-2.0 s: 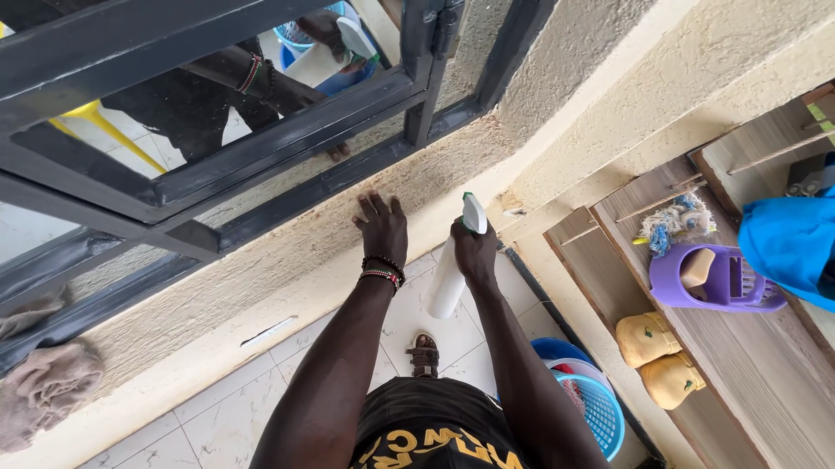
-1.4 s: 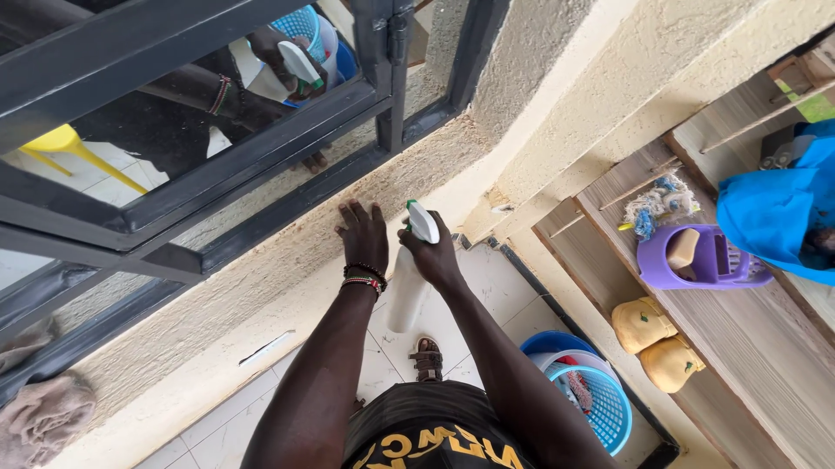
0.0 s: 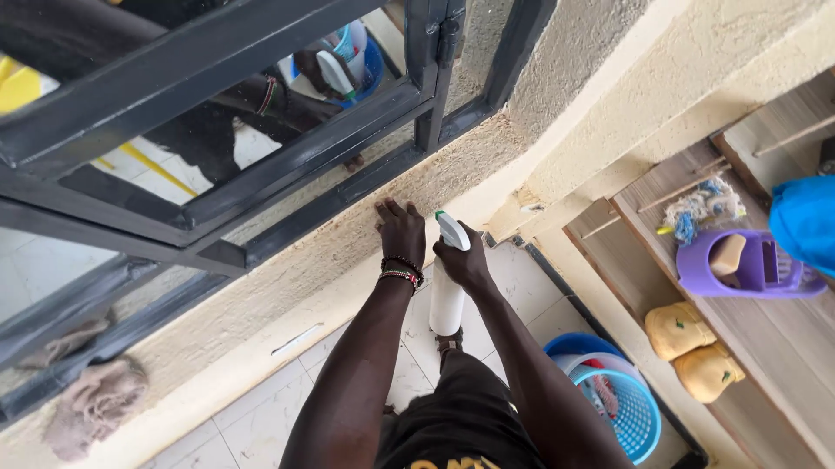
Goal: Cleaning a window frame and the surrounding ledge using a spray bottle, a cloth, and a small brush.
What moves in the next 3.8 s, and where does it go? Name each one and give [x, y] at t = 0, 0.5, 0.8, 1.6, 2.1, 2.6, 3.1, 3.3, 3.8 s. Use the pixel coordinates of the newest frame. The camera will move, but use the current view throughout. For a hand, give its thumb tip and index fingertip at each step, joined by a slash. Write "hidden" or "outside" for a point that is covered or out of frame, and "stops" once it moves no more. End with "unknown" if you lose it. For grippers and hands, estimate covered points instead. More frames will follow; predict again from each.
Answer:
white spray bottle with green nozzle: [447, 280] [481, 255] [508, 243] [535, 228] [534, 220] [530, 233] [539, 237] [542, 233] [526, 246]
left hand: [407, 219]/[403, 202] [419, 227]/[410, 208] [477, 212]/[480, 189] [490, 207]/[485, 182] [489, 205]/[483, 180] [487, 205]/[484, 179] [489, 205]/[488, 178] [489, 206]/[489, 179] [469, 222]/[474, 188]
right hand: [435, 246]/[441, 241] [460, 222]/[474, 217] [490, 210]/[504, 206] [525, 188]/[534, 192] [520, 181]/[531, 183] [507, 198]/[516, 196] [519, 196]/[528, 197] [526, 197]/[534, 195] [503, 213]/[510, 204]

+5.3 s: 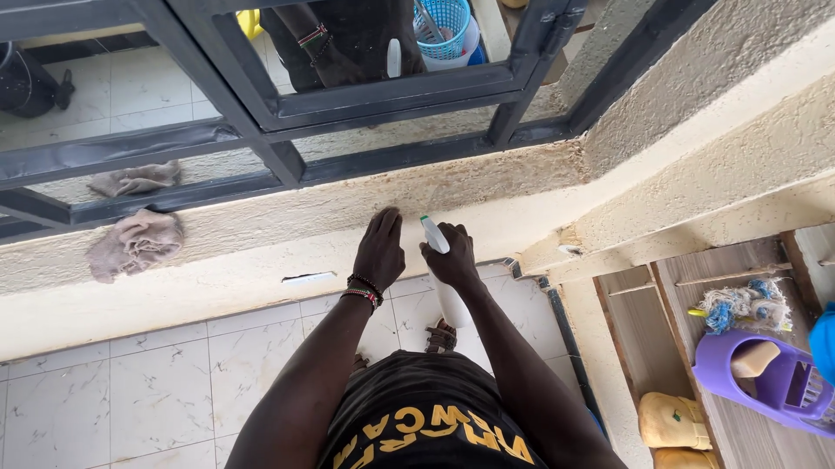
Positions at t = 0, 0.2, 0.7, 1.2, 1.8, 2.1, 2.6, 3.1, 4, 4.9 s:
white spray bottle with green nozzle: [446, 276] [442, 277] [428, 274] [410, 256] [441, 250] [464, 248] [499, 251] [509, 258] [477, 264] [424, 271]
left hand: [395, 247]/[398, 216] [386, 249]/[390, 215] [362, 247]/[361, 220] [364, 243]/[360, 223] [393, 237]/[396, 211] [414, 236]/[420, 209] [441, 232]/[447, 207] [441, 233]/[446, 209] [415, 238]/[420, 215] [366, 248]/[367, 229]
right hand: [423, 248]/[433, 241] [416, 250]/[425, 242] [398, 250]/[408, 244] [379, 224]/[391, 217] [424, 211]/[435, 206] [449, 207]/[461, 209] [499, 201]/[510, 204] [508, 210]/[523, 208] [470, 226]/[481, 223] [393, 245]/[402, 240]

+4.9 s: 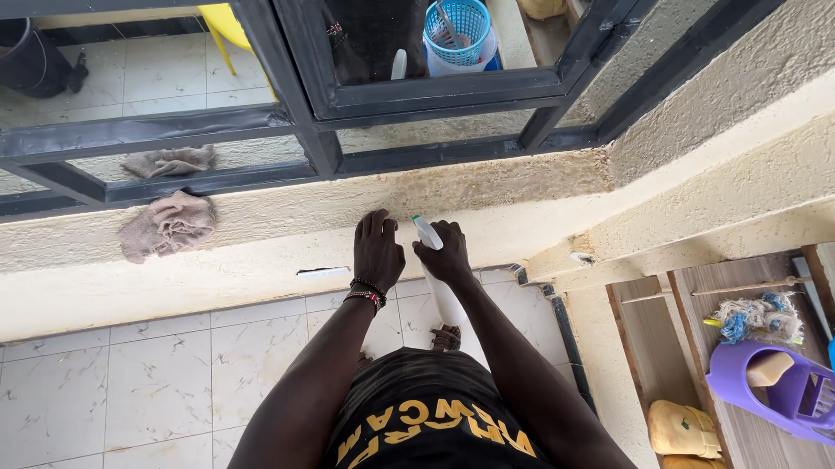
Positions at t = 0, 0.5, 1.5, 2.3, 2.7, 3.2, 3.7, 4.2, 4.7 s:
white spray bottle with green nozzle: [440, 274] [447, 275] [342, 210] [236, 167] [254, 176] [235, 202] stops
left hand: [392, 247]/[394, 229] [388, 245]/[393, 230] [322, 239]/[316, 217] [251, 217]/[220, 198] [253, 224]/[221, 201] [335, 253]/[335, 237] [516, 362]/[523, 356] outside outside
right hand: [416, 246]/[426, 241] [431, 236]/[443, 234] [302, 186]/[324, 179] [214, 211]/[233, 151] [254, 217]/[269, 181] [352, 245]/[368, 221] [509, 374]/[521, 367] outside outside

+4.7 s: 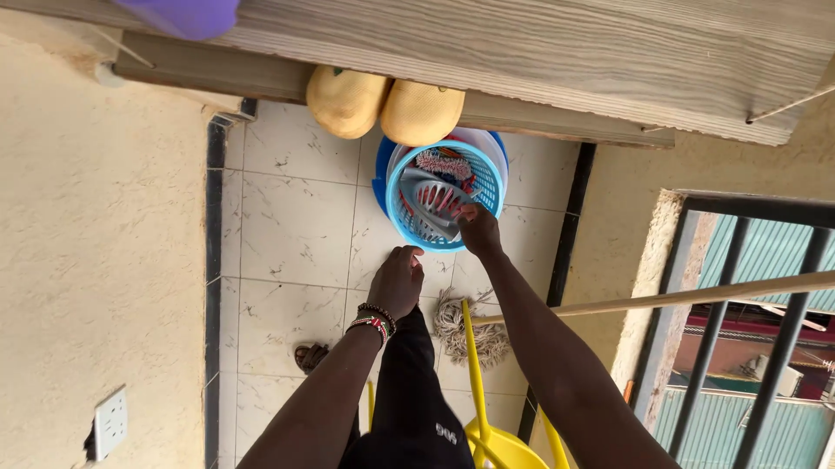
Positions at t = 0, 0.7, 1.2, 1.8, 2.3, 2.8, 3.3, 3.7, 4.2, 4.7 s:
small black scrub brush with red-white bristles: [444, 163] [433, 175] [458, 176] [300, 222] outside outside outside outside outside outside
left hand: [419, 266]/[418, 252] [441, 220]/[444, 206] [431, 237]/[435, 221] [236, 337]/[211, 284] outside outside outside outside outside outside
right hand: [460, 219]/[463, 211] [437, 180]/[440, 157] [437, 188]/[455, 166] [276, 280]/[300, 249] outside outside outside outside outside outside

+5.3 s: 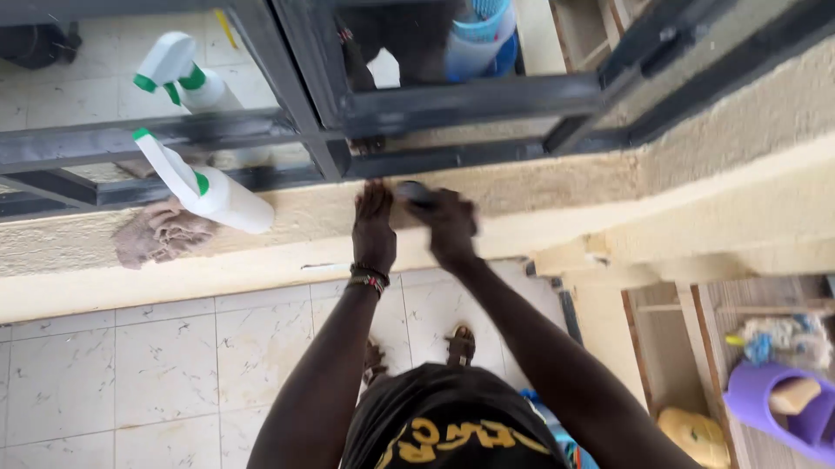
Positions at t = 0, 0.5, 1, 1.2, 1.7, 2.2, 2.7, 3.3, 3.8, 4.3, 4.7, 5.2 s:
small black scrub brush with red-white bristles: [428, 199] [440, 217] [569, 209] [507, 208] [618, 200] [607, 188] [572, 187] [527, 170] [589, 184] [525, 171] [525, 186] [590, 175]
left hand: [377, 217]/[391, 190] [372, 219]/[387, 189] [390, 219]/[396, 187] [466, 211]/[465, 179] [501, 215]/[491, 181] [502, 219]/[490, 183] [505, 220]/[494, 184] [470, 211]/[461, 180] [470, 221]/[461, 181] [469, 221]/[460, 180] [468, 223]/[459, 182] [454, 226]/[447, 186]
right hand: [437, 218]/[403, 203] [439, 230]/[416, 213] [562, 218]/[554, 190] [503, 225]/[507, 214] [598, 208]/[598, 184] [606, 183]/[618, 156] [564, 194]/[561, 169] [530, 177]/[517, 154] [570, 194]/[592, 161] [514, 165]/[570, 160] [530, 206]/[536, 192] [564, 177]/[561, 167]

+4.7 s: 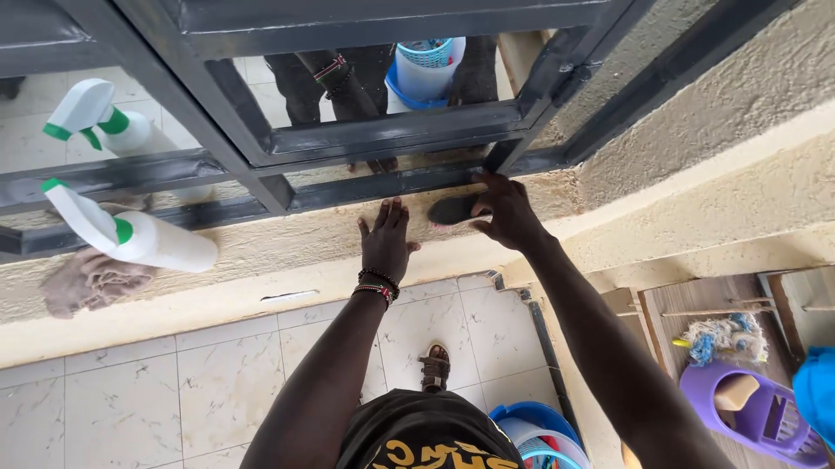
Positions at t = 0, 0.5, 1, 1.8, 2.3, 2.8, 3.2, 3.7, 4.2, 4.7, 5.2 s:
small black scrub brush with red-white bristles: [467, 207] [530, 192] [479, 202] [488, 194] [452, 198] [452, 199] [418, 209] [434, 209] [382, 219] [370, 215] [416, 214]
left hand: [417, 246]/[404, 207] [403, 251]/[392, 212] [404, 252]/[394, 214] [403, 250]/[395, 215] [398, 254]/[391, 216] [374, 257]/[364, 222] [368, 260]/[360, 226] [364, 260]/[344, 226] [359, 263]/[336, 223] [358, 266]/[334, 231] [346, 264]/[330, 236]
right hand: [474, 226]/[477, 212] [506, 195]/[502, 186] [475, 213]/[437, 214] [462, 207]/[472, 180] [437, 212]/[442, 194] [439, 207]/[440, 192] [399, 214]/[400, 198] [416, 210]/[414, 193] [364, 228]/[359, 206] [349, 223]/[345, 203] [397, 218]/[396, 200]

